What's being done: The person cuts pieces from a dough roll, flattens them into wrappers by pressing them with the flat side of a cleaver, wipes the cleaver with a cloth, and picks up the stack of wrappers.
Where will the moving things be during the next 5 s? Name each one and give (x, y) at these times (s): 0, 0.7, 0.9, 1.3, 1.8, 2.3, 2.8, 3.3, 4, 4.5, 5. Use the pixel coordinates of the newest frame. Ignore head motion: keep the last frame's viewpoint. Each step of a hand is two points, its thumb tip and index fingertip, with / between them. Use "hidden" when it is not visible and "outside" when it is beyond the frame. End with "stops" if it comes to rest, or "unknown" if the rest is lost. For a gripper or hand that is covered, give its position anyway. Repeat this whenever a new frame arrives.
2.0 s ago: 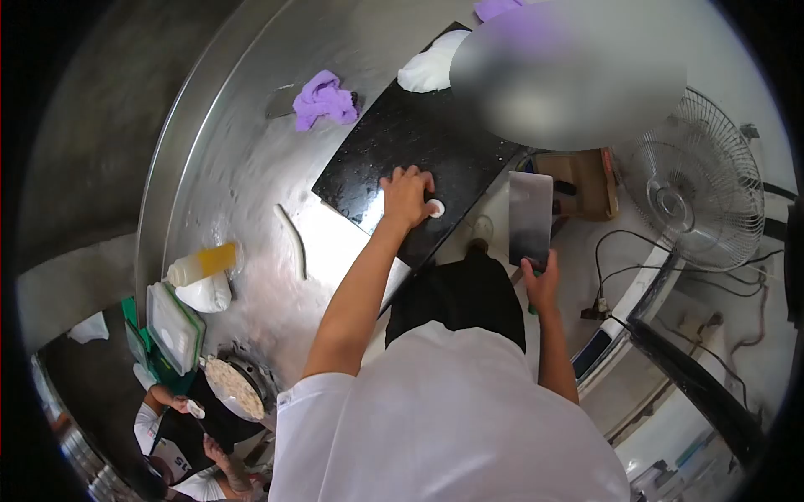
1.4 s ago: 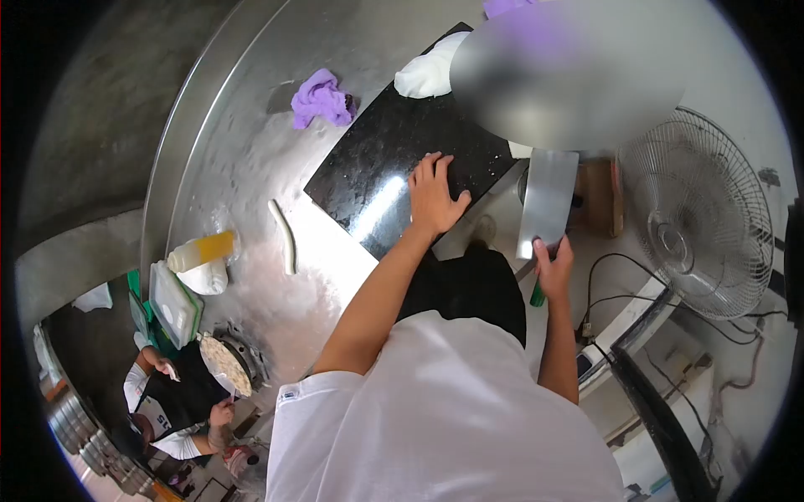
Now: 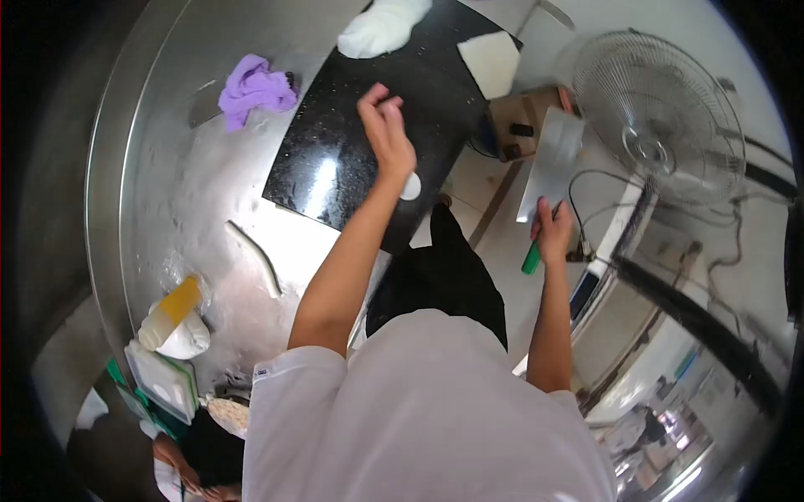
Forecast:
cleaver with green handle: (550, 169) (413, 198) (420, 177) (411, 179) (416, 193) (423, 195) (426, 184) (432, 172) (436, 143) (437, 155) (450, 146)
left hand: (404, 100)/(389, 86) (438, 183)/(419, 131) (446, 165)/(447, 106) (445, 198)/(461, 142) (447, 205)/(473, 151) (452, 206)/(475, 156) (465, 187)/(472, 132) (465, 177)/(468, 118) (464, 140)/(457, 82) (469, 156)/(469, 99) (475, 150)/(487, 96)
right hand: (541, 193)/(539, 200) (426, 219)/(436, 193) (430, 207)/(447, 171) (418, 227)/(442, 200) (419, 231)/(443, 205) (424, 231)/(449, 206) (446, 223)/(461, 191) (453, 215)/(465, 179) (464, 180)/(466, 135) (465, 192)/(469, 151) (465, 186)/(476, 149)

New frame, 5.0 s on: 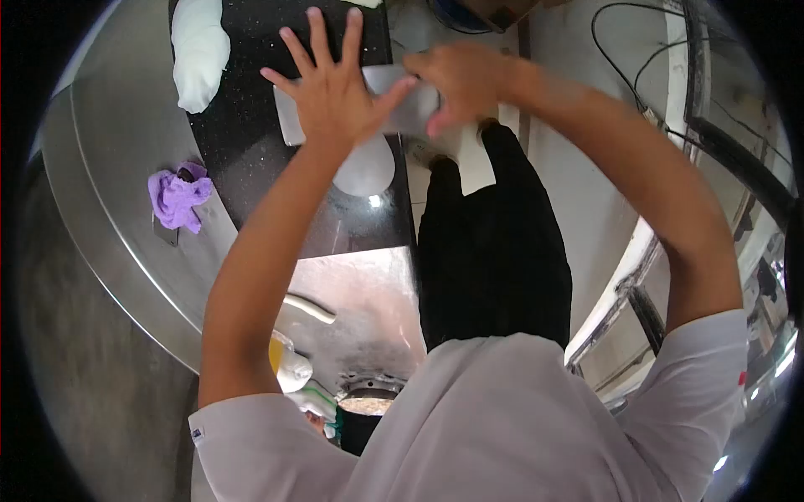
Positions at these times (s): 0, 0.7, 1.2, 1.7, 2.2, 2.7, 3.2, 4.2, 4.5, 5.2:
cleaver with green handle: (374, 102) (362, 123) (373, 88) (481, 113) (404, 197) (400, 131) (371, 94) (316, 318) (325, 313) (296, 230)
small dough piece / round wrapper: (364, 167) (364, 167) (364, 167) (364, 167) (312, 185) (197, 92) (193, 96) hidden hidden hidden
small dough piece / round wrapper: hidden hidden hidden hidden hidden hidden hidden hidden (326, 333) (305, 332)
left hand: (412, 81)/(362, 9) (405, 120)/(391, 36) (353, 150)/(383, 110) (342, 140)/(349, 126) (291, 202)/(288, 175) (186, 100)/(173, 88) (159, 112)/(147, 98) (332, 329)/(324, 331) (329, 325)/(322, 328) (307, 319)/(299, 320)
right hand: (433, 131)/(419, 71) (417, 161)/(415, 99) (416, 136)/(416, 89) (503, 172)/(516, 132) (447, 235)/(447, 190) (461, 149)/(449, 112) (435, 84)/(427, 55) (330, 308)/(318, 298) (344, 310)/(333, 297) (348, 248)/(344, 226)

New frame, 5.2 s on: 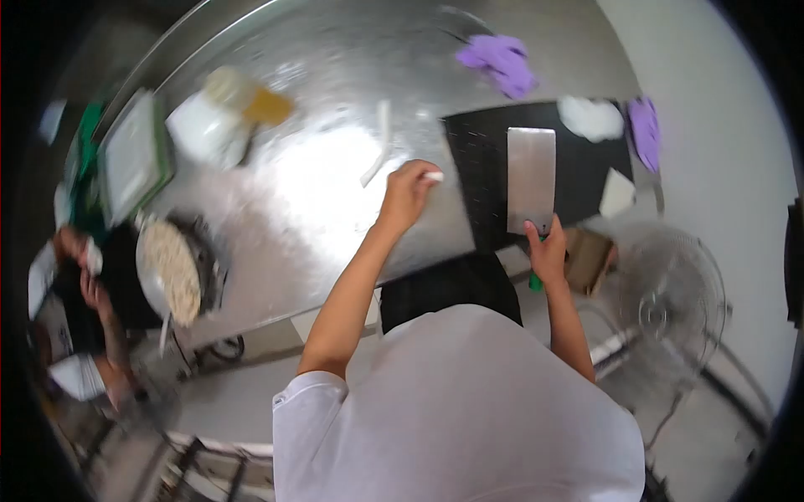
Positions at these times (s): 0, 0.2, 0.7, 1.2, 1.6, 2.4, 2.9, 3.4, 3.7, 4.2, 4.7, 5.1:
cleaver with green handle: (531, 183) (596, 235) (600, 252) (611, 210) (607, 208) (546, 237) (554, 201) (560, 201) (530, 225) (542, 219) (549, 217) (550, 215)
small dough piece / round wrapper: (433, 177) (538, 220) (538, 217) hidden hidden (546, 220) stops
left hand: (432, 177)/(438, 169) (531, 214)/(537, 209) (532, 210)/(545, 190) (567, 229)/(570, 186) (569, 238)/(570, 200) (585, 174)/(577, 138) (566, 221)/(594, 186) (567, 224)/(599, 200) (538, 252)/(571, 234) (551, 241)/(581, 214) (560, 240)/(587, 208) (562, 236)/(592, 205)
right hand: (527, 220)/(536, 215) (576, 260)/(579, 262) (587, 274)/(587, 274) (607, 223)/(600, 227) (602, 222)/(597, 232) (540, 264)/(540, 262) (541, 235)/(560, 227) (542, 231)/(560, 228) (510, 255)/(529, 250) (530, 255)/(548, 242) (544, 252)/(561, 238) (544, 250)/(562, 234)

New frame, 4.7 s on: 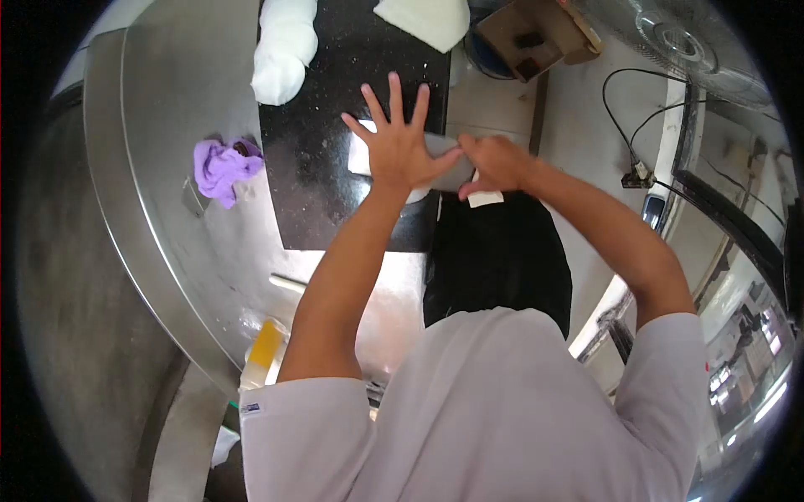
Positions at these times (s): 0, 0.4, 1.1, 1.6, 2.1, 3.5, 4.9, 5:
cleaver with green handle: (417, 157) (416, 153) (415, 138) (404, 145) (398, 93) (405, 178) (394, 79) (397, 80)
small dough piece / round wrapper: (417, 192) (417, 192) (417, 192) (417, 192) (417, 192) (310, 101) hidden hidden
left hand: (459, 146)/(426, 83) (458, 136)/(424, 71) (457, 120)/(413, 56) (447, 143)/(436, 75) (434, 88)/(416, 17) (304, 105)/(293, 94) outside outside
right hand: (465, 180)/(464, 132) (463, 176)/(457, 129) (466, 159)/(450, 109) (443, 183)/(451, 138) (436, 126)/(443, 83) (448, 203)/(452, 173) (441, 94)/(429, 70) (441, 93)/(432, 72)

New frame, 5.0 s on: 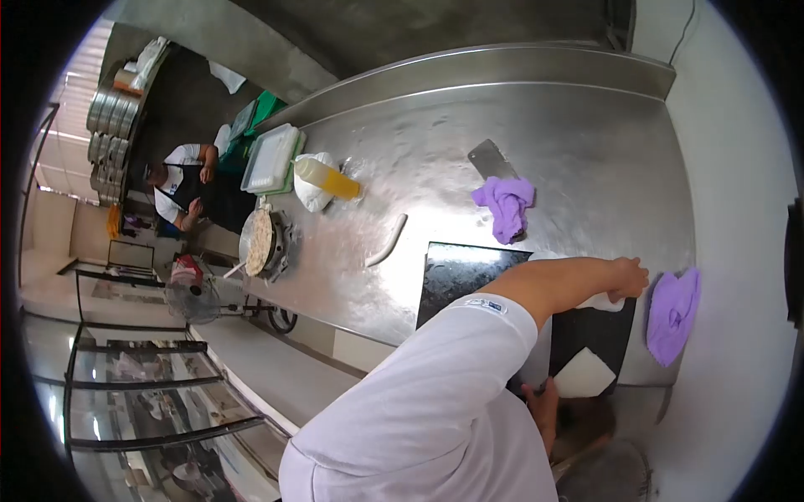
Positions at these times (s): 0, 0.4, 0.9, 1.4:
cleaver with green handle: (538, 355) (531, 350) (533, 340) (489, 318)
stack of white wrappers: (604, 301) (591, 294) (365, 156) (258, 151)
left hand: (621, 291)/(626, 290) (614, 278)/(622, 282) (366, 128)/(381, 115) (206, 172)/(209, 172)
right hand: (523, 383)/(538, 376) (521, 381)/(533, 375) (515, 367)/(530, 362) (472, 345)/(485, 343)

